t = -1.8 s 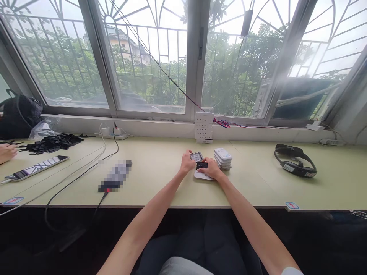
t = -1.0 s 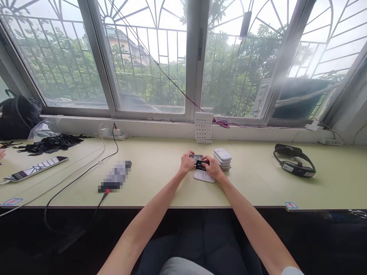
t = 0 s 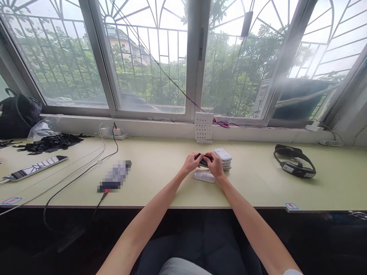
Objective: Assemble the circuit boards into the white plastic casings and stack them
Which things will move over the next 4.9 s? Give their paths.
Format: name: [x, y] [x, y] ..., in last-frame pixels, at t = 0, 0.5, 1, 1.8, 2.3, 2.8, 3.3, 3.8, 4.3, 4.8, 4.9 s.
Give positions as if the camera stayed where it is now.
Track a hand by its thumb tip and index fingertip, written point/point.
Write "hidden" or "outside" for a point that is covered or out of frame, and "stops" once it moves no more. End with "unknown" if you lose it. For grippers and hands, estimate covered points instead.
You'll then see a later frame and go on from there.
left hand: [205, 155]/[204, 159] [204, 154]/[202, 158] [195, 150]/[198, 155] [195, 152]/[195, 156] [196, 152]/[195, 156] [199, 153]/[197, 155] [198, 150]/[198, 156] [197, 149]/[198, 155] [200, 152]/[200, 153] [197, 153]/[202, 157] [197, 153]/[202, 157]
right hand: [204, 156]/[205, 156] [204, 155]/[205, 155] [205, 154]/[205, 149] [197, 163]/[200, 153] [198, 164]/[200, 154] [199, 164]/[202, 156] [200, 159]/[203, 157] [202, 157]/[204, 156] [202, 157]/[203, 156] [205, 156]/[207, 155] [205, 156]/[206, 156]

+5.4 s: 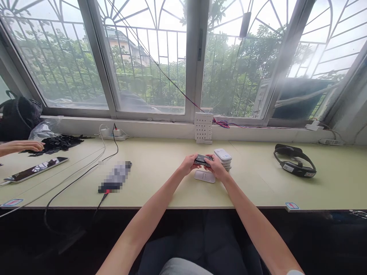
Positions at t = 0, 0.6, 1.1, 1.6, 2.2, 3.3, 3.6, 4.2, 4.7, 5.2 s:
open device casing with circuit board: [202, 160] [202, 161] [202, 161] [193, 154] [194, 155] [194, 155] [192, 156] [196, 159] [199, 163] [198, 161]
small black battery module: [201, 159] [201, 161] [201, 161] [192, 153] [192, 154] [192, 154] [192, 155] [195, 158] [198, 161] hidden
white plastic back cover: [205, 176] [205, 176] [205, 176] [205, 176] [204, 175] [202, 168] [204, 162] [209, 158] [203, 158] [201, 160]
left hand: [199, 154]/[202, 158] [201, 155]/[201, 159] [200, 156]/[200, 158] [185, 150]/[187, 153] [186, 150]/[187, 153] [187, 151]/[188, 153] [185, 152]/[186, 153] [191, 155]/[191, 155] [196, 150]/[197, 157] [200, 152]/[197, 156]
right hand: [204, 158]/[206, 156] [203, 159]/[205, 157] [203, 160]/[205, 157] [197, 169]/[200, 166] [197, 179]/[197, 167] [199, 173]/[200, 162] [201, 164]/[203, 161] [207, 154]/[206, 159] [205, 158]/[199, 155] [198, 162]/[196, 156]

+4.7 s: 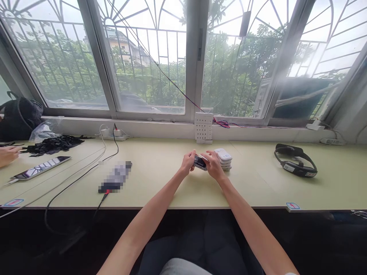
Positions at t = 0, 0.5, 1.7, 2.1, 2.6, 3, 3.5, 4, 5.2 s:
right hand: [205, 158]/[200, 155] [198, 162]/[196, 156] [201, 160]/[202, 154] [199, 162]/[200, 156] [199, 162]/[201, 158] [203, 157]/[203, 157] [201, 159]/[203, 158] [201, 159]/[204, 157] [202, 158]/[209, 164]

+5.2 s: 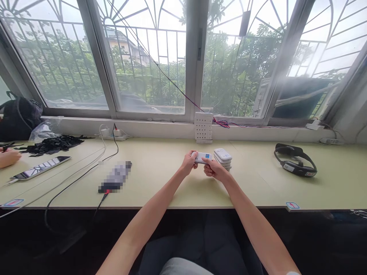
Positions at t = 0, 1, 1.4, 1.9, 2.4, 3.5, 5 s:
right hand: [202, 158]/[209, 164] [205, 153]/[210, 163] [203, 157]/[210, 163] [203, 158]/[209, 163] [203, 157]/[210, 162] [208, 153]/[213, 161] [207, 155]/[211, 161]

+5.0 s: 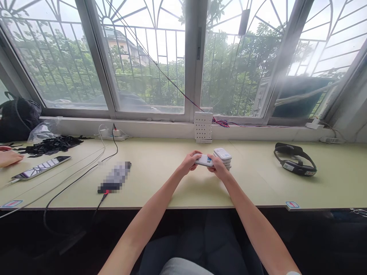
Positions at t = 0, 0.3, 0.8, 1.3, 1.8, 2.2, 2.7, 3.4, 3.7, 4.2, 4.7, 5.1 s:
open device casing with circuit board: [204, 161] [204, 161] [204, 163] [204, 164] [204, 164] [204, 163] [200, 162] [201, 162] [208, 151] [221, 148] hidden hidden
white plastic back cover: [204, 160] [204, 160] [204, 161] [204, 162] [204, 162] [204, 162] [201, 161] [201, 160] [208, 150] [221, 147] [220, 151] [221, 151]
left hand: [203, 156]/[202, 156] [201, 153]/[199, 155] [202, 154]/[201, 155] [202, 155]/[201, 156] [202, 155]/[200, 156] [202, 155]/[200, 156] [198, 155]/[198, 155] [195, 150]/[196, 154] [189, 146]/[193, 151] stops
right hand: [207, 155]/[211, 160] [206, 154]/[210, 161] [204, 157]/[209, 163] [201, 160]/[205, 164] [200, 162]/[203, 163] [200, 164]/[203, 164] [195, 168]/[200, 159] [197, 166]/[200, 159] [205, 155]/[211, 144] [218, 150]/[225, 144] [219, 153]/[222, 150] [218, 153]/[226, 147]

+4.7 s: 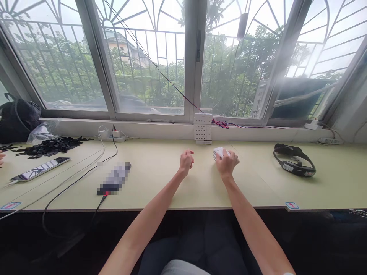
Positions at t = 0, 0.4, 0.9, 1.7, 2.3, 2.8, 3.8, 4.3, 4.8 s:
white plastic back cover: [220, 152] [220, 152] [220, 152] [219, 151] [218, 151] [201, 153] stops
stack of white plastic devices: [221, 159] [221, 159] [221, 159] [219, 157] [219, 157] [202, 158] stops
left hand: [190, 149]/[193, 153] [190, 149]/[194, 153] [192, 149]/[195, 154] [196, 152]/[199, 158] [197, 153]/[199, 159] [185, 151]/[187, 154] [187, 147]/[193, 155] [189, 147]/[193, 152] [200, 153]/[195, 149]
right hand: [218, 154]/[222, 150] [217, 154]/[225, 147] [217, 157]/[224, 149] [217, 164]/[225, 151] [218, 164]/[224, 150] [204, 167]/[205, 151] [198, 167]/[202, 149] [198, 164]/[207, 148] [199, 161]/[206, 147]

